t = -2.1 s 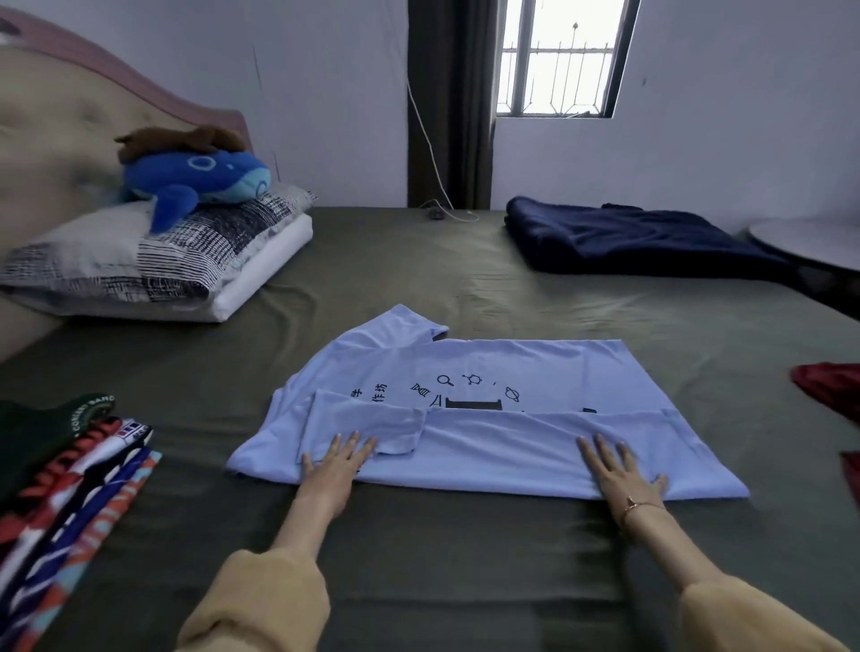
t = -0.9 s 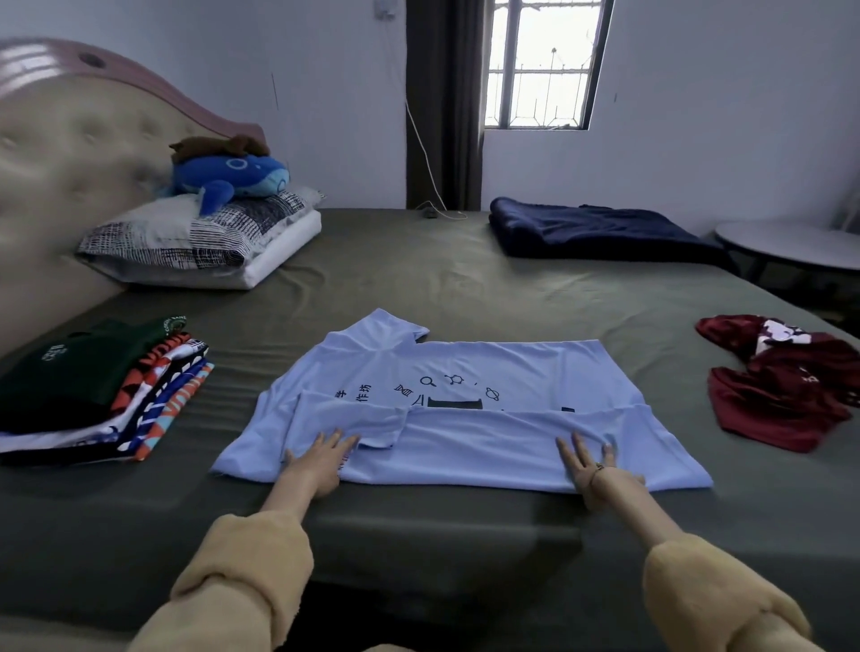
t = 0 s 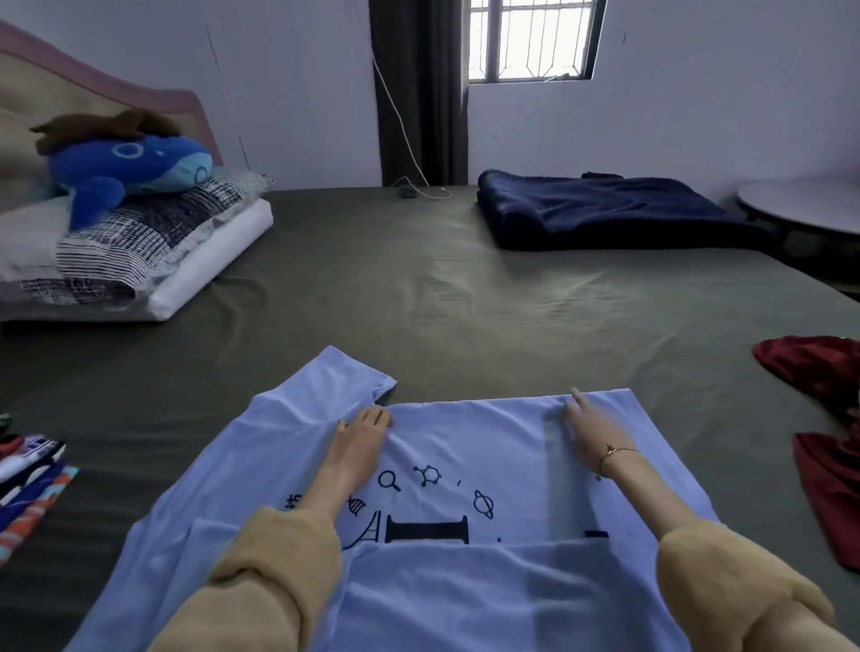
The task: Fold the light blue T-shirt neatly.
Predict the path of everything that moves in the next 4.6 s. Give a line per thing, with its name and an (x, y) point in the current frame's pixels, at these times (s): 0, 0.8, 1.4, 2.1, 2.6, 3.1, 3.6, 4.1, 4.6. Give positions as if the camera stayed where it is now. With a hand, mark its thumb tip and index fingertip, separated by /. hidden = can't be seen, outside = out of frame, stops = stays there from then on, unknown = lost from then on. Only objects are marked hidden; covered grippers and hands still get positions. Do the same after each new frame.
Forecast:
light blue T-shirt: (417, 531) (429, 527) (426, 564) (423, 580) (441, 588) (435, 617) stops
left hand: (368, 435)/(392, 409) (358, 414)/(368, 395) (333, 464)/(353, 442) (343, 511)/(347, 505) (368, 565)/(363, 530) outside/(376, 626) outside outside/(343, 627) (352, 615)/(350, 606)
right hand: (585, 425)/(569, 412) (606, 423)/(593, 409) (658, 459)/(642, 455) (694, 533)/(672, 504) (718, 570)/(733, 540) outside/(658, 638) outside outside (662, 610)/(645, 573)

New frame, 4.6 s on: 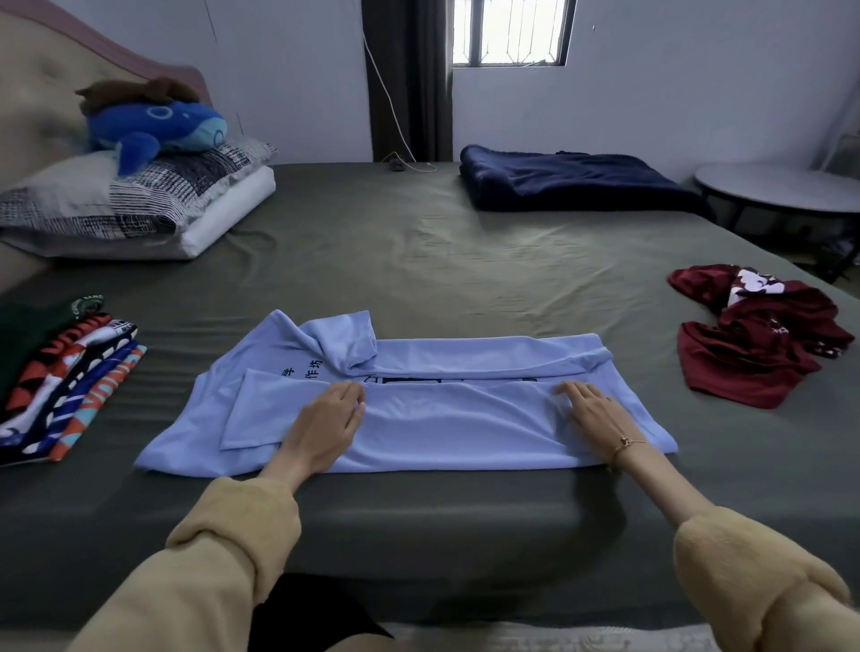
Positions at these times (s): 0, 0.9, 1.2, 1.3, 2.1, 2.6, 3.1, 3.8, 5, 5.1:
left hand: (362, 398)/(359, 404) (321, 396)/(313, 394) (363, 372)/(380, 361) (350, 390)/(364, 377) (359, 370)/(355, 365) (380, 391)/(376, 382) (388, 352)/(395, 355) (385, 366)/(389, 357) (223, 353)/(259, 369) (223, 344)/(262, 362)
right hand: (567, 410)/(559, 393) (607, 388)/(607, 397) (582, 371)/(567, 371) (580, 370)/(568, 376) (599, 365)/(592, 368) (537, 383)/(527, 377) (549, 360)/(538, 366) (557, 341)/(548, 349) (276, 347)/(281, 339) (262, 379)/(266, 371)

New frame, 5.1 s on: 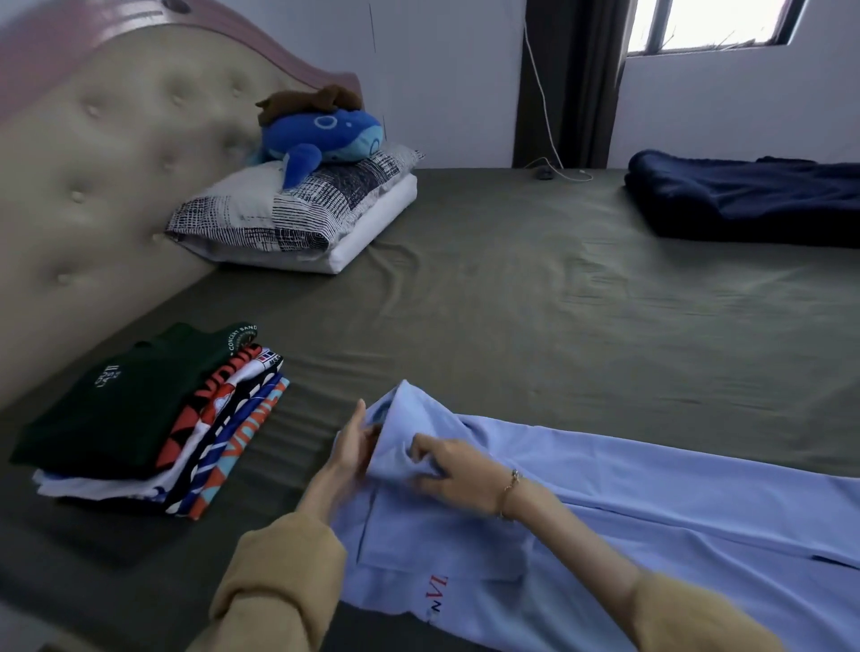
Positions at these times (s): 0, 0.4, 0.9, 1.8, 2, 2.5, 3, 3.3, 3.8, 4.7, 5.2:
light blue T-shirt: (607, 531) (619, 533) (602, 546) (591, 532) (592, 534) (597, 538) (600, 549) (598, 552) (588, 542) (607, 549) (594, 552)
left hand: (367, 398)/(404, 423) (385, 443)/(400, 424) (379, 438)/(386, 417) (412, 421)/(370, 409) (423, 457)/(372, 405) (421, 472)/(376, 393) (417, 472)/(396, 400) (414, 468)/(414, 412) (423, 484)/(464, 441) (636, 527)/(625, 473) (599, 497)/(582, 445)
right hand: (416, 473)/(423, 467) (441, 527)/(427, 500) (482, 523)/(480, 541) (470, 439)/(484, 434) (490, 445)/(515, 450) (506, 488)/(533, 469) (554, 495)/(552, 484) (533, 498)/(545, 495) (541, 491)/(560, 498) outside outside

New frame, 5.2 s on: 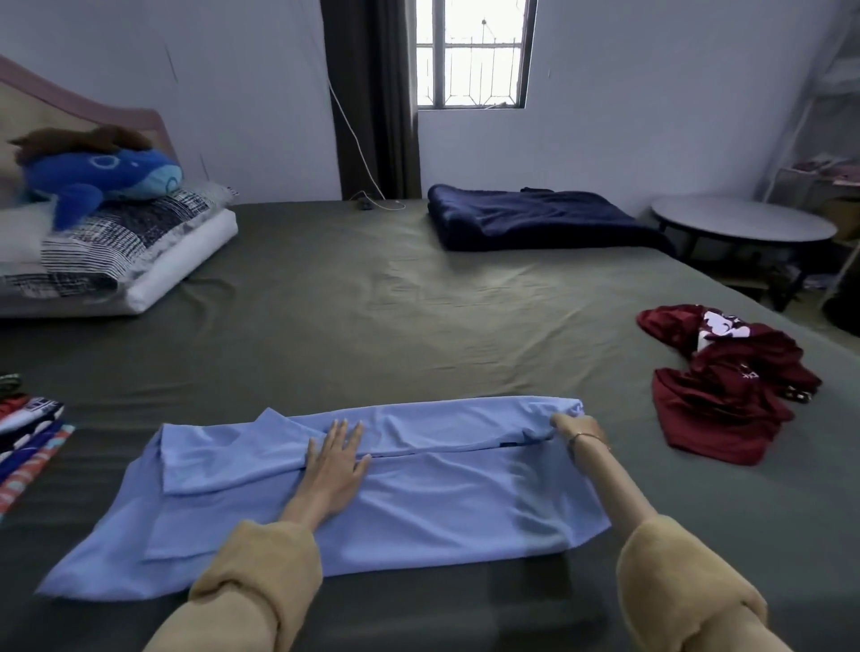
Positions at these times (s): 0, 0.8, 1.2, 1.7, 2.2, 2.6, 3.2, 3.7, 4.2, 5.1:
light blue T-shirt: (370, 492) (264, 497) (260, 492) (253, 499) (258, 501) (338, 489) (363, 483) (304, 499) (298, 494) (269, 349)
left hand: (367, 448)/(357, 414) (189, 442)/(216, 464) (157, 489)/(157, 499) (131, 501)/(121, 509) (285, 492)/(280, 447) (351, 496)/(349, 450) (338, 461)/(351, 460) (248, 446)/(266, 469) (262, 463)/(245, 482) (240, 348)/(243, 333)
right hand: (551, 424)/(554, 423) (235, 433)/(240, 429) (172, 452)/(170, 476) (284, 443)/(290, 427) (356, 451)/(374, 460) (434, 434)/(452, 437) (427, 401)/(442, 400) (283, 443)/(293, 441) (329, 422)/(333, 422) (299, 336)/(302, 312)

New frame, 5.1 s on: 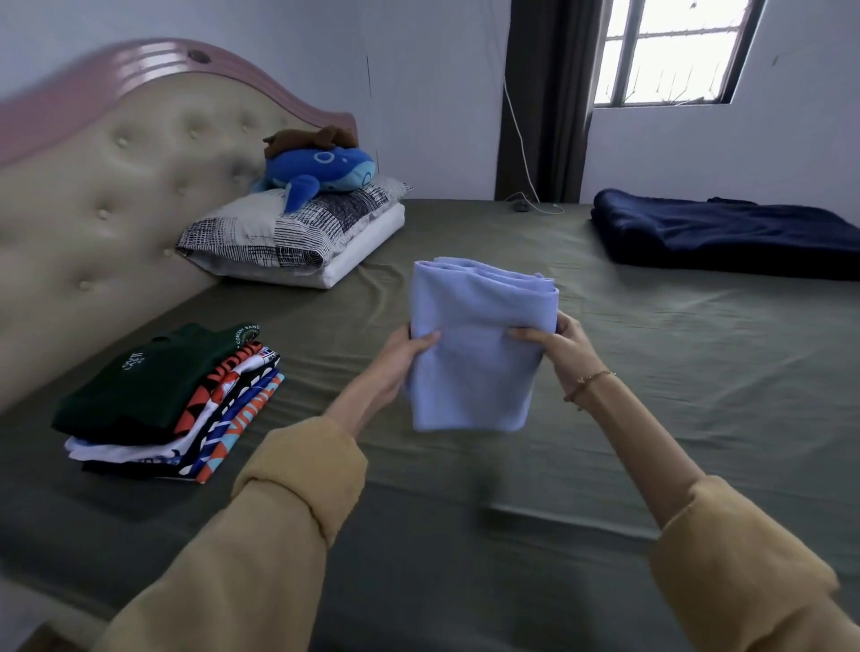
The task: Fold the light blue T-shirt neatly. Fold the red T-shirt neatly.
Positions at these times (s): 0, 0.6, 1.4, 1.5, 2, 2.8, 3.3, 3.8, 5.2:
light blue T-shirt: (478, 345) (468, 477) (356, 450) (327, 440) (314, 439) (310, 438) (308, 430) stops
dark red T-shirt: outside outside outside outside outside outside outside outside (793, 456)
left hand: (442, 338)/(442, 324) (418, 446)/(417, 465) (311, 431)/(315, 432) (279, 419)/(284, 413) (259, 449)/(239, 439) (260, 442)/(242, 419) (545, 427)/(539, 415) (849, 508)/(845, 501) (575, 396)/(556, 399)
right hand: (505, 337)/(508, 312) (538, 461)/(544, 461) (381, 417)/(370, 423) (354, 409)/(344, 410) (335, 423)/(354, 416) (396, 425)/(404, 428) (638, 446)/(640, 452) outside (848, 502)/(844, 478)

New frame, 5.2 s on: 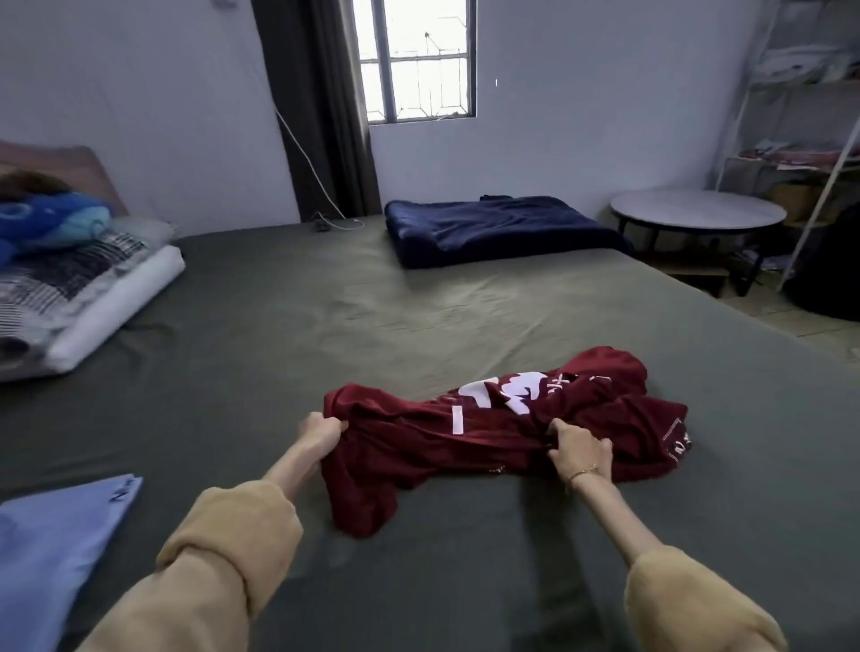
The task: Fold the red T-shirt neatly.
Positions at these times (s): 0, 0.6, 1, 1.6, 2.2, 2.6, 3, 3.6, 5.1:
dark red T-shirt: (497, 428) (399, 440) (389, 433) (372, 461) (353, 477) (356, 468) (314, 372) (308, 396) (205, 512)
left hand: (345, 424)/(334, 430) (342, 446)/(311, 387) (335, 374)/(343, 372) (325, 372)/(339, 380) (209, 464)/(220, 470) (245, 482)/(229, 477) (211, 428)/(192, 425) (294, 437)/(299, 445) (152, 491)/(138, 508)
right hand: (552, 444)/(550, 424) (436, 358)/(429, 344) (501, 306)/(500, 310) (431, 459)/(456, 412) (414, 478)/(402, 461) (438, 448)/(449, 438) (352, 354)/(368, 289) (369, 442)/(360, 429) (246, 487)/(240, 457)

